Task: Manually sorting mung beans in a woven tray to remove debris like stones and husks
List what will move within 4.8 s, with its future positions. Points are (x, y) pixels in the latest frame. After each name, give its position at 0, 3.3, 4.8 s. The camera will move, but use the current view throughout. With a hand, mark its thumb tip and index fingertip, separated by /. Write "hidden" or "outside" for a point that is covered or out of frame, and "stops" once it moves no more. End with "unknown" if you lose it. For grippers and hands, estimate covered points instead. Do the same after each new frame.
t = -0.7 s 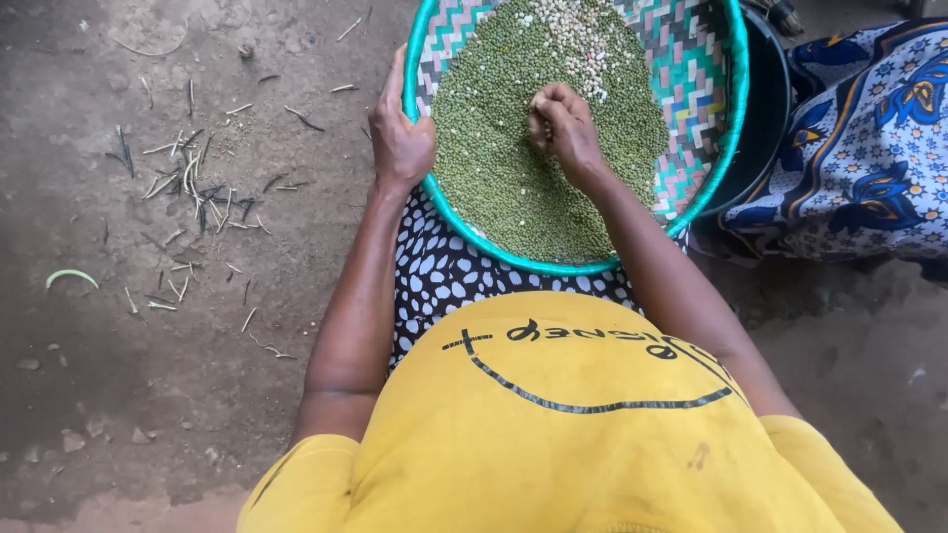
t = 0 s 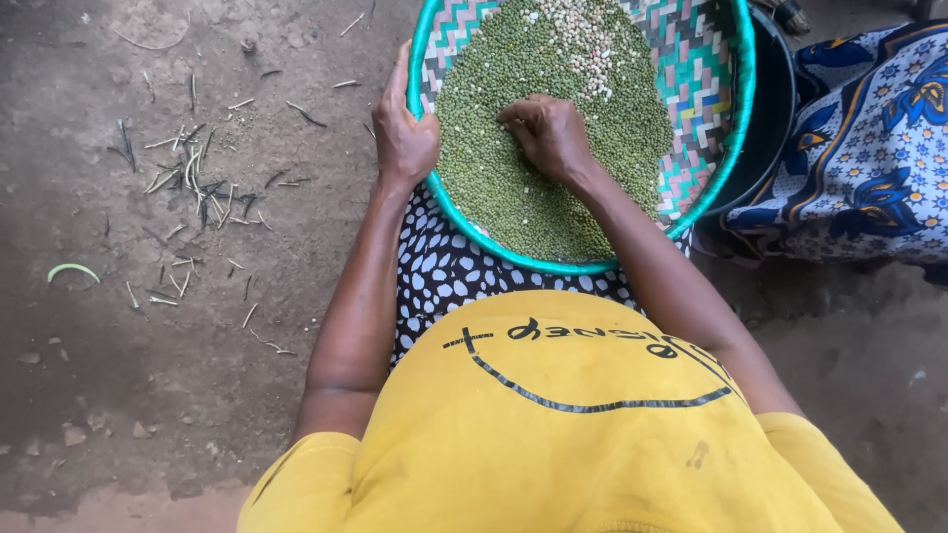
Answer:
teal-rimmed woven tray of mung beans: (579, 111) (583, 151) (583, 151)
right hand: (508, 116)/(498, 117) (502, 217)/(514, 214) (512, 221)/(524, 222)

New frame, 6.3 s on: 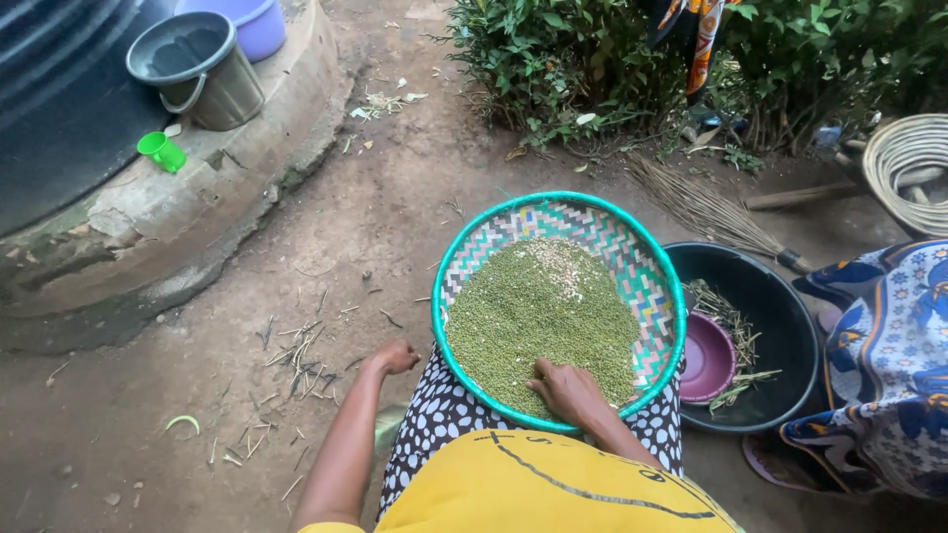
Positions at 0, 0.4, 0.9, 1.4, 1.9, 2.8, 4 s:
left hand: (418, 356)/(411, 368) (418, 358)/(411, 369) (419, 356)/(410, 368) (418, 355)/(411, 367) (420, 354)/(411, 366) (462, 311)/(451, 297) (459, 309)/(463, 281)
right hand: (532, 387)/(542, 381) (533, 388)/(544, 382) (531, 387)/(543, 381) (532, 386)/(543, 379) (532, 384)/(544, 378) (541, 373)/(550, 367) (543, 353)/(540, 351)

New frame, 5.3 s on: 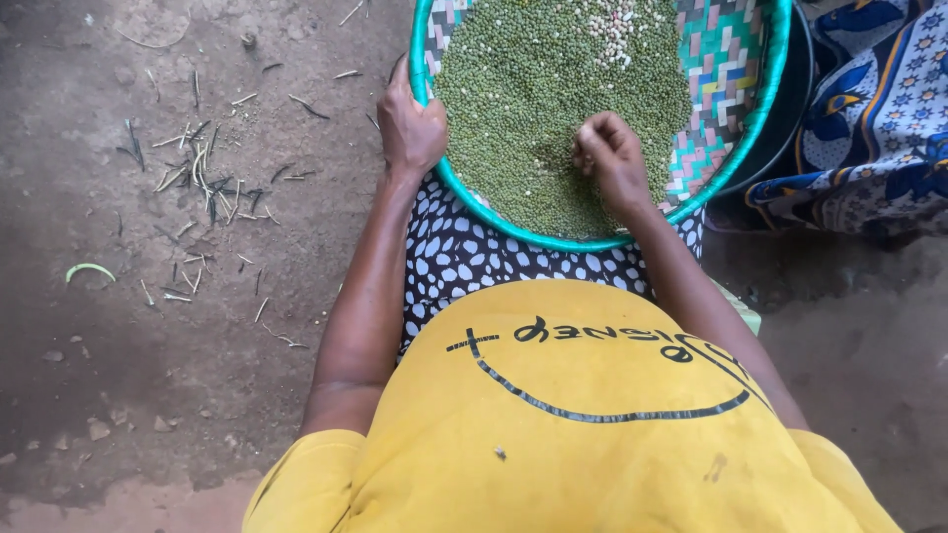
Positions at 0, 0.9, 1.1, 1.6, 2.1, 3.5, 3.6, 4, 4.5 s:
right hand: (580, 135)/(578, 138) (574, 133)/(579, 135) (572, 139)/(581, 144) (566, 149)/(563, 145) (601, 115)/(602, 113) (624, 103)/(620, 105) (608, 116)/(597, 109) (565, 124)/(559, 129) (578, 131)/(569, 128)

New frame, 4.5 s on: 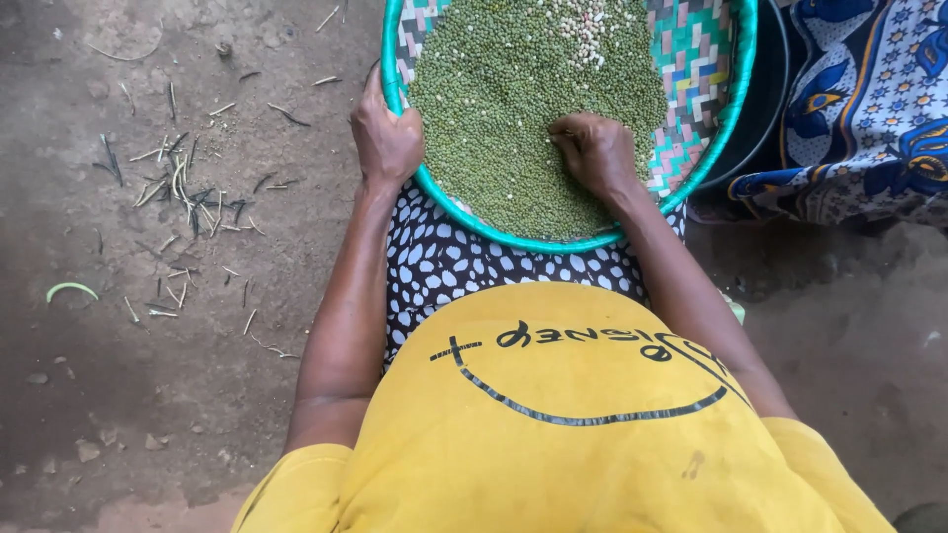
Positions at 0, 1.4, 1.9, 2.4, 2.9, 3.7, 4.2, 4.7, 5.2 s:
right hand: (560, 134)/(550, 132) (556, 164)/(545, 161) (549, 160)/(556, 158) (586, 103)/(581, 132) (538, 121)/(536, 117) (521, 130)/(522, 125) (567, 111)/(567, 110) (524, 152)/(518, 147) (521, 155)/(514, 149)

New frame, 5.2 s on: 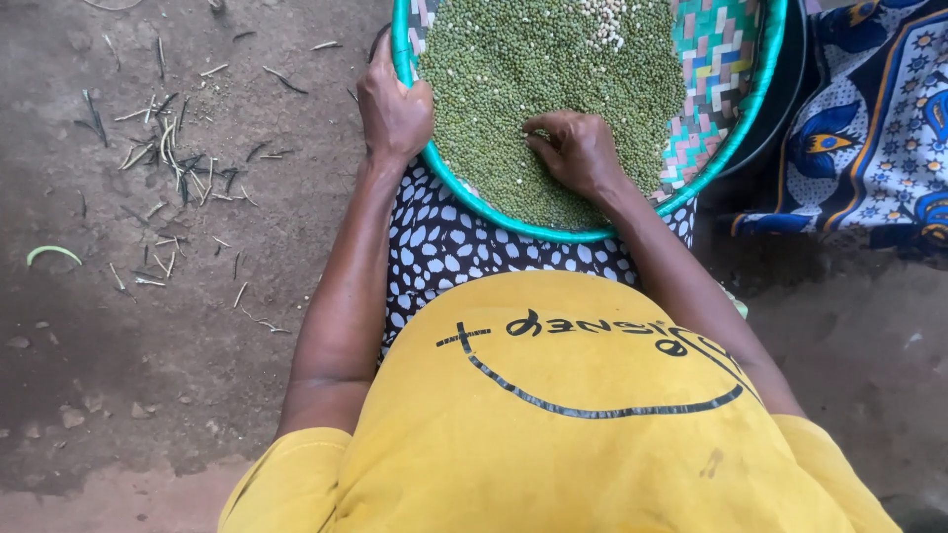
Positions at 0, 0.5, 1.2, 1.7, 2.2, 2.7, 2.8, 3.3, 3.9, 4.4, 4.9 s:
right hand: (534, 135)/(527, 129) (572, 101)/(564, 103) (546, 97)/(543, 102) (537, 162)/(525, 155) (541, 155)/(536, 156) (526, 186)/(518, 178) (526, 184)/(519, 179) (607, 105)/(598, 105) (539, 100)/(536, 104) (514, 90)/(506, 86) (500, 90)/(495, 84)

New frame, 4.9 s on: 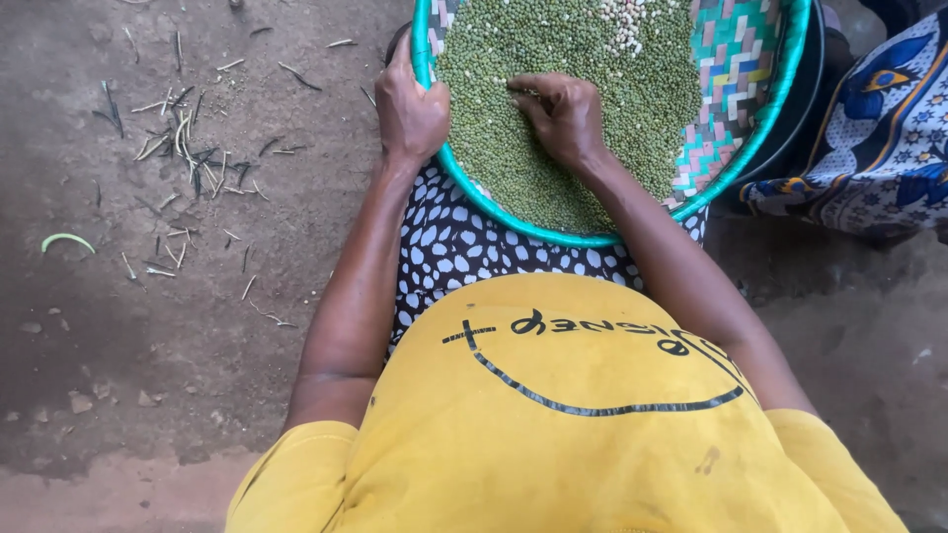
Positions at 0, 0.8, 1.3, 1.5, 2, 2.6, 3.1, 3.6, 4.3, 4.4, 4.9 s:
teal-rimmed woven tray of mung beans: (606, 86) (601, 87) (603, 88) (603, 88) (601, 87) (589, 55) (575, 64) (571, 76) (566, 76) (568, 76) (571, 55)
left hand: (427, 85)/(425, 23) (424, 85)/(424, 25) (425, 84)/(426, 27) (425, 85)/(425, 26) (424, 86)/(425, 30) (424, 75)/(420, 28) (418, 84)/(421, 67) (422, 85)/(423, 84) (418, 98)/(418, 84) (417, 89)/(416, 95) (400, 101)/(400, 68)
right hand: (516, 92)/(511, 85) (554, 76)/(555, 91) (552, 118)/(547, 119) (550, 122)/(546, 128) (554, 127)/(549, 129) (552, 134)/(554, 131) (550, 138)/(548, 134) (554, 133)/(553, 133) (595, 112)/(585, 91) (592, 118)/(584, 93) (593, 84)/(589, 52)

